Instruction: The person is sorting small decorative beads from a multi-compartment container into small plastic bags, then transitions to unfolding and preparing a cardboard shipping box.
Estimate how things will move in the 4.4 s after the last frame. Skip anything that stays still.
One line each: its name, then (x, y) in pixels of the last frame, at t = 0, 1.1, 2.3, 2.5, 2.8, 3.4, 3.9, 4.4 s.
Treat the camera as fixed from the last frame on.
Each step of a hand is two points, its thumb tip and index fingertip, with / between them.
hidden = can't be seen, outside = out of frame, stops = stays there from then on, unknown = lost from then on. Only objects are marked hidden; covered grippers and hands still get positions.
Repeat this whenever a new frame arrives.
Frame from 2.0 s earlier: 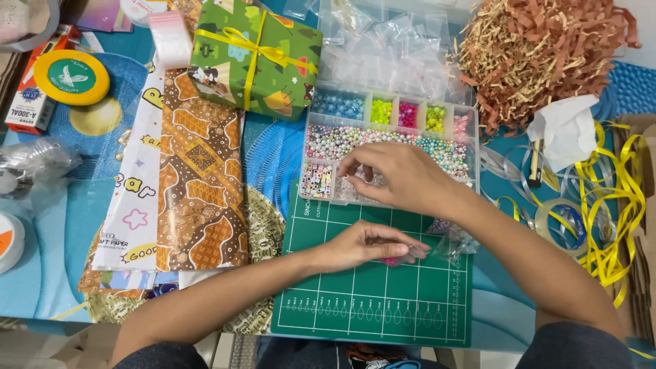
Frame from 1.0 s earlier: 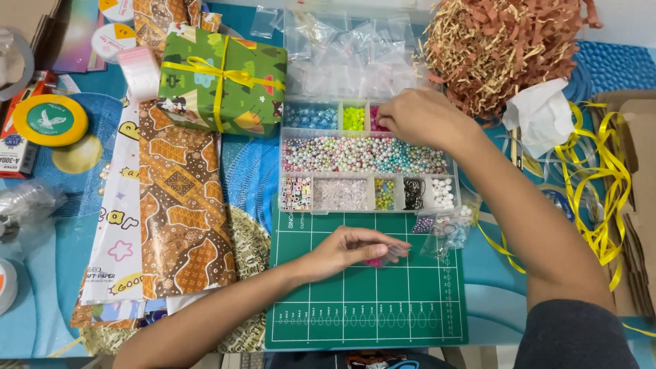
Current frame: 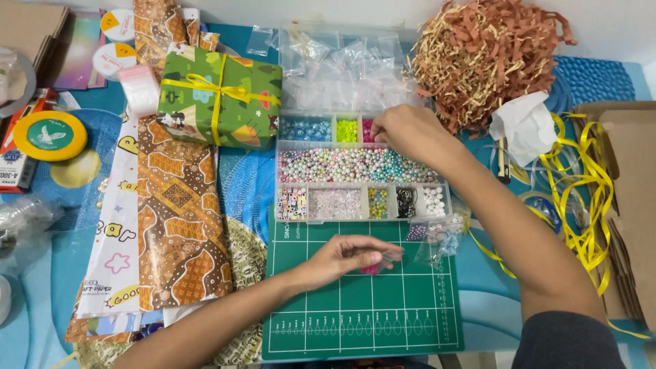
small clear plastic bag of pink beads: (376, 263) (379, 256) (355, 222) (366, 236) (363, 236) (379, 259) stops
left hand: (382, 258)/(399, 250) (383, 245)/(399, 238) (347, 209)/(367, 196) (364, 229)/(381, 219) (363, 226)/(379, 216) (380, 250)/(395, 243) stops
right hand: (377, 142)/(382, 142) (398, 219)/(394, 209) (378, 245)/(374, 244) (381, 240)/(378, 239) (374, 234)/(372, 234) (405, 240)/(404, 235) (398, 250)/(392, 244) (398, 244)/(395, 242)

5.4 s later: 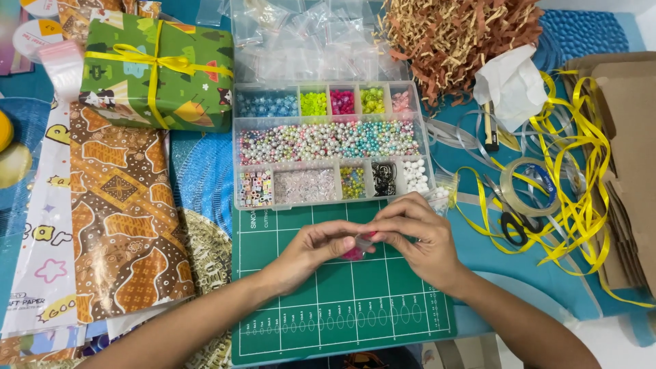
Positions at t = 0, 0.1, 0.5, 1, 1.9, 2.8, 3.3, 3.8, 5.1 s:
small clear plastic bag of pink beads: (357, 248) (356, 248) (357, 247) (356, 249) (356, 248) (354, 248) (354, 249) (354, 246) (337, 224)
left hand: (357, 243)/(372, 229) (356, 243)/(371, 231) (358, 241)/(372, 231) (356, 243)/(368, 234) (355, 243)/(370, 230) (353, 239)/(373, 228) (354, 241)/(373, 230) (351, 242)/(370, 230) (336, 214)/(353, 200)
right hand: (373, 232)/(366, 225) (372, 232)/(366, 227) (378, 227)/(365, 223) (383, 227)/(361, 230) (376, 234)/(372, 214) (340, 112)/(347, 116) (344, 113)/(343, 114) (351, 111)/(343, 117) (348, 104)/(348, 101)

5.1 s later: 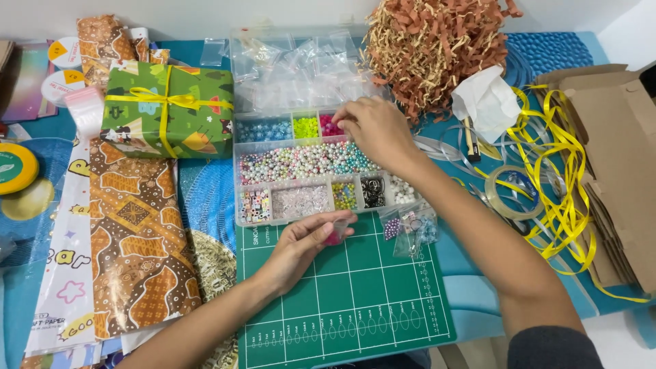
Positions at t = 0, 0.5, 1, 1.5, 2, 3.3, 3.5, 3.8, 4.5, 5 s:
small clear plastic bag of pink beads: (334, 234) (347, 240) (351, 245) (346, 248) (349, 247) (351, 247) (351, 247) (352, 248) (349, 246) (347, 245)
left hand: (332, 223)/(348, 211) (344, 235)/(359, 221) (349, 245)/(359, 228) (349, 242)/(359, 230) (347, 239)/(363, 226) (347, 241)/(361, 228) (347, 240)/(361, 229) (348, 242)/(362, 229) (347, 238)/(360, 229) (347, 236)/(361, 227)
right hand: (339, 125)/(339, 122) (371, 221)/(363, 218) (363, 232)/(352, 230) (372, 224)/(362, 216) (367, 228)/(358, 223) (367, 229)/(356, 225) (366, 230)/(356, 226) (363, 235)/(355, 231) (363, 232)/(351, 224) (363, 231)/(345, 225)

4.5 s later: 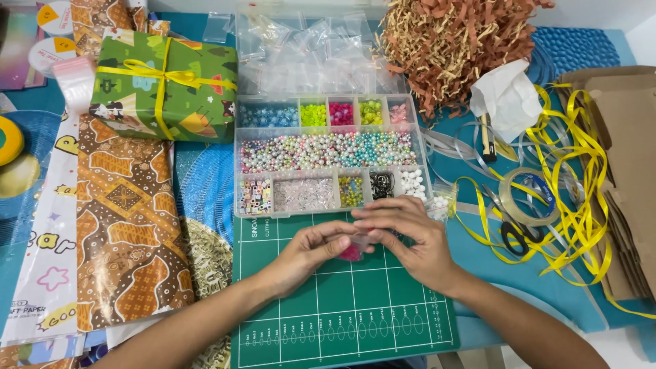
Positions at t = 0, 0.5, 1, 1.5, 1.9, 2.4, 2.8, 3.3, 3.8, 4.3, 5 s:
left hand: (351, 239)/(366, 230) (352, 237)/(367, 228) (349, 243)/(370, 234) (350, 246)/(371, 234) (350, 245)/(371, 235) (347, 241)/(370, 233) (347, 235)/(370, 226) (348, 236)/(369, 226) (359, 253)/(374, 233) stops
right hand: (369, 234)/(357, 225) (370, 233)/(350, 225) (338, 116)/(348, 119) (340, 122)/(339, 127) (342, 122)/(340, 125) (348, 124)/(342, 125) (345, 120)/(342, 119) (377, 203)/(372, 194) (378, 240)/(371, 236) (379, 236)/(374, 233) (376, 235)/(369, 230)

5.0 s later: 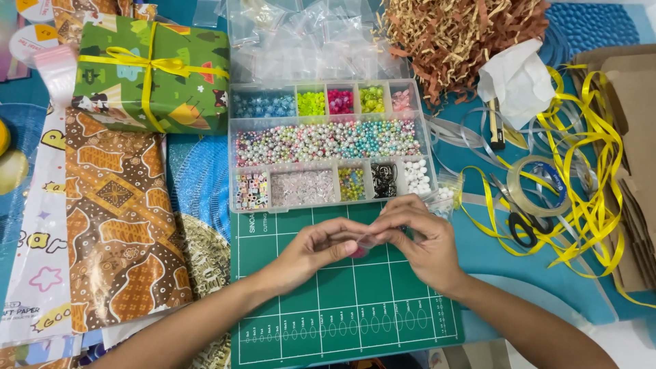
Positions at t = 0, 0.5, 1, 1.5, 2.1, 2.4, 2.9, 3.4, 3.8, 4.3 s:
small clear plastic bag of pink beads: (362, 247) (360, 247) (360, 248) (361, 246) (360, 245) (360, 245) (360, 248) (368, 234) (354, 249) (379, 254)
left hand: (358, 245)/(375, 229) (356, 244)/(373, 229) (358, 245)/(373, 229) (358, 244)/(375, 230) (357, 245)/(372, 233) (358, 245)/(372, 231) (369, 270)/(381, 234) (333, 222)/(344, 200) (329, 223)/(345, 210) (369, 266)/(376, 228)
right hand: (378, 230)/(370, 225) (375, 233)/(367, 228) (378, 234)/(368, 231) (375, 235)/(376, 208) (375, 236)/(371, 212) (382, 234)/(369, 218) (374, 243)/(378, 235) (367, 237)/(375, 232) (354, 256)/(362, 250) (380, 244)/(385, 241)

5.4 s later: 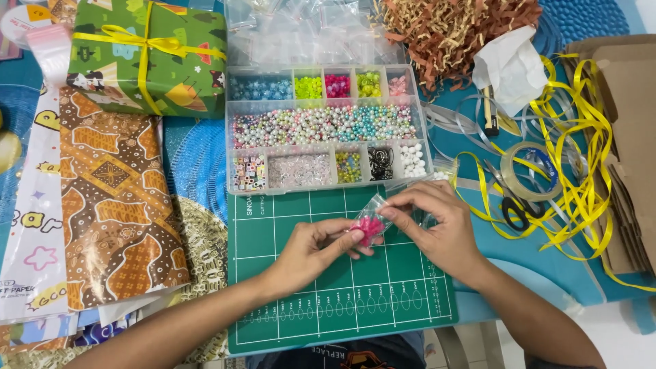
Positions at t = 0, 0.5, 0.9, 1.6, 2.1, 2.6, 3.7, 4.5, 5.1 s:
small clear plastic bag of pink beads: (370, 223) (366, 220) (355, 228) (358, 250) (349, 229) (348, 230) (346, 228) (360, 225) (358, 228)
left hand: (365, 235)/(377, 228) (364, 247)/(368, 212) (337, 218)/(346, 198) (358, 229)/(378, 223) (346, 211)/(368, 204) (343, 213)/(367, 205) (343, 209)/(368, 205) (353, 224)/(367, 212) (353, 227)/(368, 214)
right hand: (382, 211)/(383, 207) (383, 212)/(382, 207) (359, 232)/(360, 225) (368, 230)/(366, 230) (371, 123)/(366, 117) (337, 88)/(337, 94) (341, 91)/(337, 89) (377, 217)/(372, 209) (375, 216)/(370, 211)

